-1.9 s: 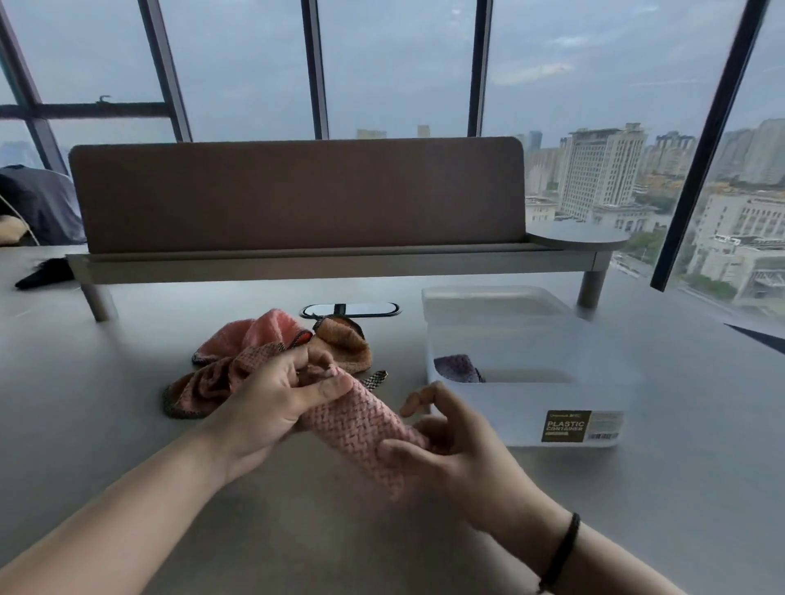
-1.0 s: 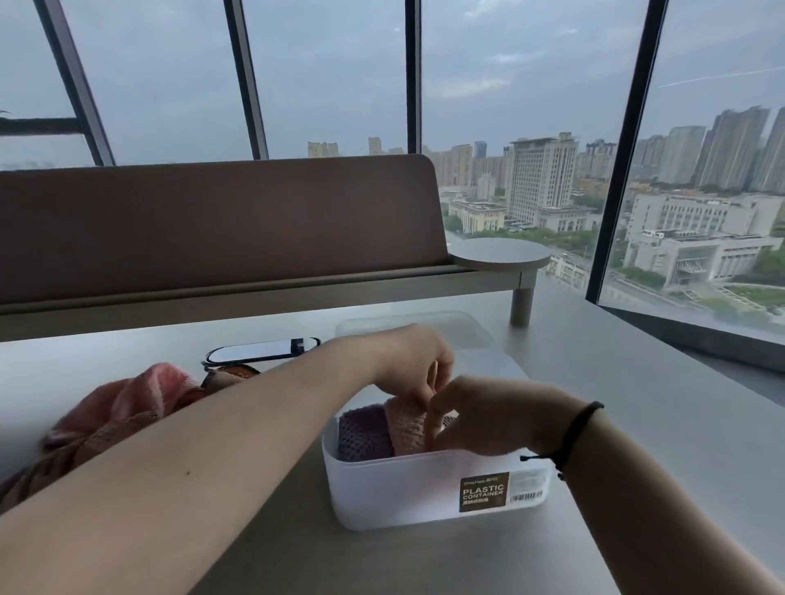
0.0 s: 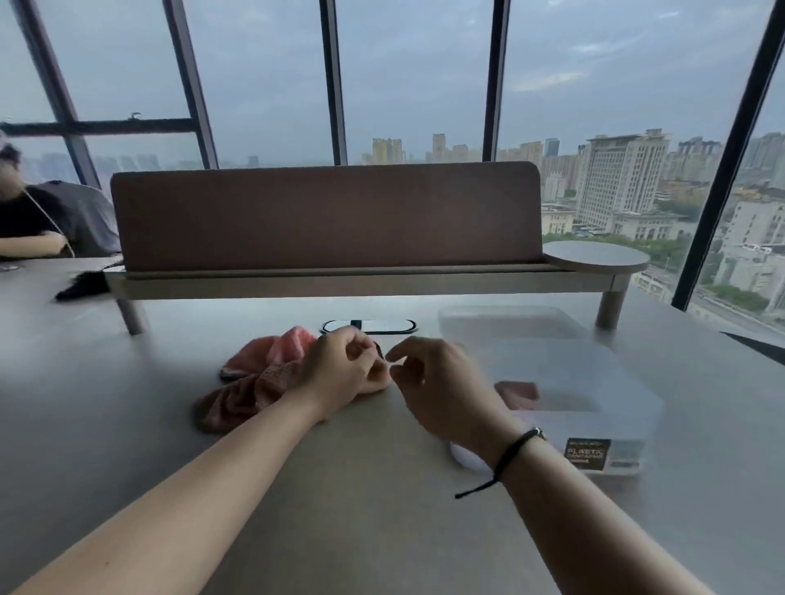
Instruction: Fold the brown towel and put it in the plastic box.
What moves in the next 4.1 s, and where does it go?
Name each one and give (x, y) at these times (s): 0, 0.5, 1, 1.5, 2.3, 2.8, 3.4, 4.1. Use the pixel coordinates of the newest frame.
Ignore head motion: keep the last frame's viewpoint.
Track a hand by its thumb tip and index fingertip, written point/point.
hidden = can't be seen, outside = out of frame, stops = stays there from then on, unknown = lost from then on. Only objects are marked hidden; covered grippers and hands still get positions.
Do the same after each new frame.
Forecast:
reddish-brown towel: (249, 397) (251, 390) (247, 406) (252, 421) (312, 433) (329, 381) (325, 504) (316, 535)
left hand: (373, 351)/(376, 355) (299, 422)/(306, 408) (318, 420)/(325, 394) (318, 444)/(332, 406) (242, 372)/(242, 350) (158, 261)/(169, 290) (231, 420)/(232, 421) (222, 477)/(225, 457)
right hand: (400, 364)/(383, 361) (299, 428)/(313, 394) (316, 437)/(303, 391) (351, 424)/(333, 400) (375, 418)/(383, 441) (410, 305)/(402, 330) (387, 420)/(395, 437) (389, 502)/(368, 502)

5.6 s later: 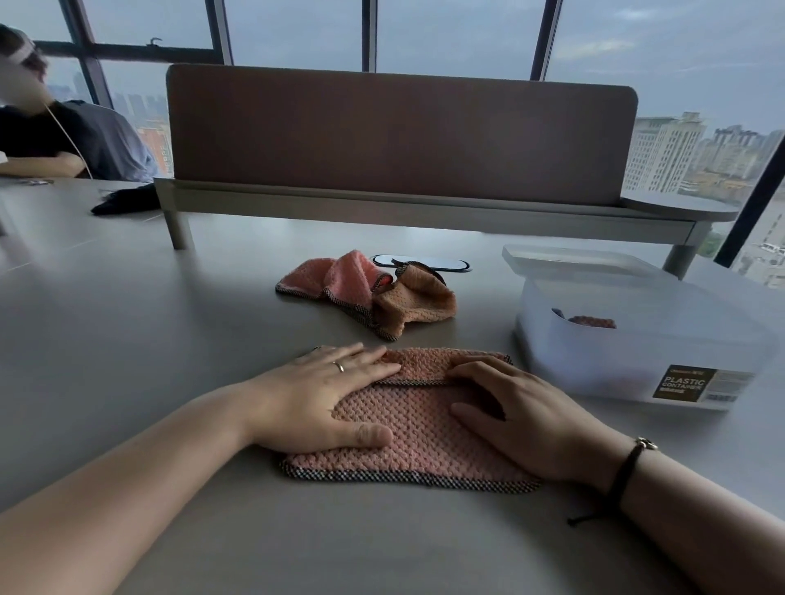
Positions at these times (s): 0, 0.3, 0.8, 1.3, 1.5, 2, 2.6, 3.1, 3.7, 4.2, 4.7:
reddish-brown towel: (415, 420) (419, 418) (417, 392) (411, 387) (411, 388) (414, 411) (437, 472) (461, 449) (462, 448) (468, 449) (469, 431)
left hand: (389, 438)/(405, 361) (407, 463)/(409, 404) (376, 420)/(398, 412) (345, 378)/(362, 363) (338, 380)/(351, 368) (370, 389)/(361, 377) (423, 461)/(431, 364) (453, 448)/(454, 355) (452, 486)/(436, 411) (476, 533)/(436, 492) (432, 487)/(456, 473)
right hand: (451, 408)/(442, 370) (438, 484)/(450, 446) (422, 443)/(439, 422) (491, 394)/(480, 362) (487, 403)/(477, 352) (454, 462)/(467, 459) (435, 454)/(413, 390) (494, 428)/(447, 393) outside/(511, 540) (511, 538)/(523, 529) (490, 454)/(484, 458)

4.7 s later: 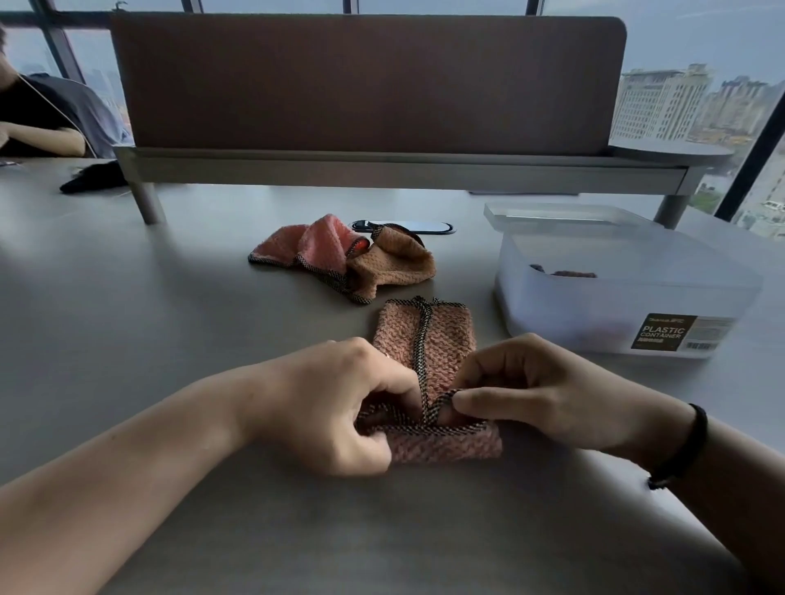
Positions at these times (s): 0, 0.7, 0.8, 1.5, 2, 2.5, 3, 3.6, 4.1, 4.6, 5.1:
reddish-brown towel: (429, 386) (435, 389) (436, 381) (428, 379) (426, 377) (424, 370) (435, 351) (436, 362) (440, 358) (437, 353) (429, 347)
left hand: (390, 443)/(416, 429) (407, 437)/(434, 393) (406, 417)/(430, 377) (411, 403)/(409, 380) (397, 398)/(402, 391) (417, 451)/(416, 386) (391, 373)/(400, 362) (401, 349)/(397, 333) (423, 393)/(432, 359) (410, 374)/(410, 354) (411, 331)/(380, 337)
right hand: (448, 408)/(446, 413) (440, 416)/(473, 431) (442, 445)/(442, 421) (440, 408)/(451, 364) (442, 397)/(462, 388) (439, 424)/(435, 403) (461, 412)/(461, 379) (463, 376)/(473, 335) (453, 408)/(446, 370) (463, 359)/(450, 334) (451, 331)/(462, 312)

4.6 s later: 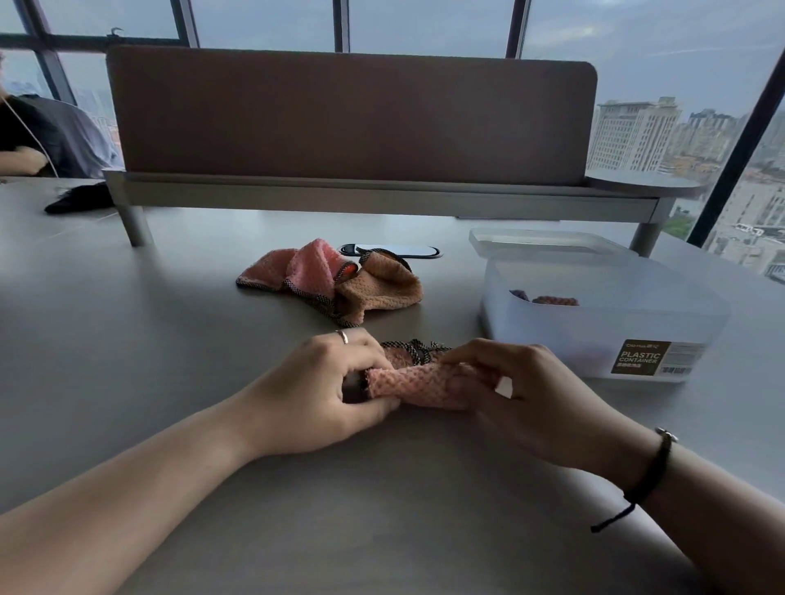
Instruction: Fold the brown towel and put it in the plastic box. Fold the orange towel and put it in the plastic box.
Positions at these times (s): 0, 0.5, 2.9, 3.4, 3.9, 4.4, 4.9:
reddish-brown towel: (423, 380) (416, 374) (567, 314) (570, 320) (593, 312) (618, 304) (618, 304)
left hand: (397, 401)/(397, 382) (398, 359)/(368, 363) (606, 307)/(612, 290) (569, 325)/(570, 311) (528, 234)/(531, 238) (361, 321)/(366, 294) (349, 300)/(368, 298)
right hand: (449, 386)/(436, 361) (437, 357)/(448, 338) (615, 308)/(600, 289) (615, 318)/(608, 315) (549, 223)/(541, 227) (374, 320)/(370, 297) (376, 321)/(385, 301)

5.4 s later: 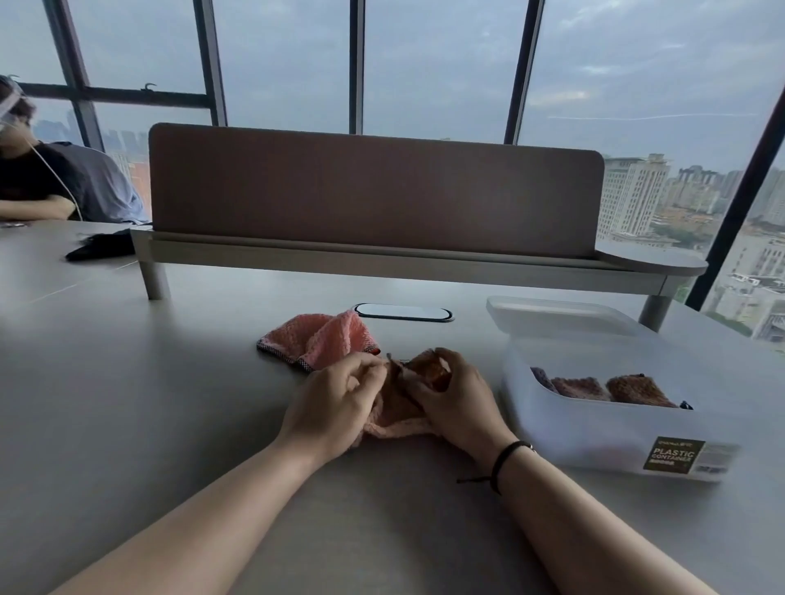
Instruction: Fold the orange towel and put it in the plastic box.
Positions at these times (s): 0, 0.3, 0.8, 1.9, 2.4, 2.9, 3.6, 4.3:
orange towel: (400, 396) (398, 395) (389, 400) (395, 404) (410, 380) (392, 384) (361, 505) (358, 534)
left hand: (382, 368)/(389, 369) (404, 396)/(398, 360) (382, 378)/(401, 337) (383, 360)/(348, 385) (346, 304)/(322, 317) (256, 178)/(273, 183) (282, 392)/(285, 393) (279, 470)/(278, 441)
right hand: (410, 379)/(424, 357) (414, 372)/(413, 356) (402, 399)/(382, 353) (446, 357)/(437, 346) (518, 319)/(516, 310) (628, 215)/(657, 217) (465, 406)/(460, 406) (456, 469)/(468, 485)

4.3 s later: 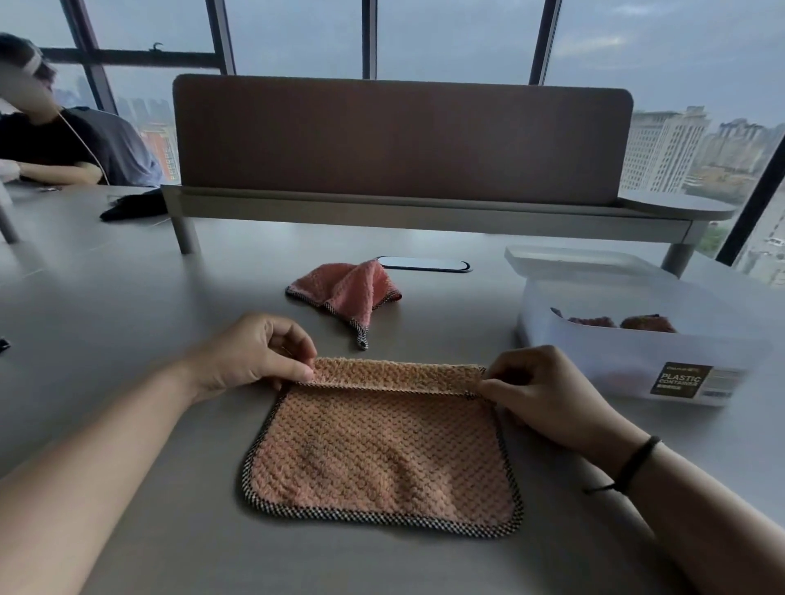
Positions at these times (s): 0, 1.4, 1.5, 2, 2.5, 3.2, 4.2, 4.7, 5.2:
orange towel: (386, 442) (399, 434) (402, 435) (418, 407) (416, 399) (411, 411) (454, 414) stops
left hand: (316, 387)/(314, 363) (376, 412)/(371, 401) (393, 438)/(381, 424) (387, 433)/(406, 428) (360, 407)/(364, 381) (388, 426)/(371, 417) (459, 435)/(446, 344) (462, 413)/(450, 345) (455, 408)/(451, 346)
right hand: (475, 386)/(485, 399) (443, 523)/(440, 475) (428, 520)/(428, 479) (422, 471)/(435, 425) (487, 391)/(481, 368) (451, 372)/(492, 401) (473, 467)/(457, 363) (474, 427)/(450, 372) (519, 496)/(477, 454)

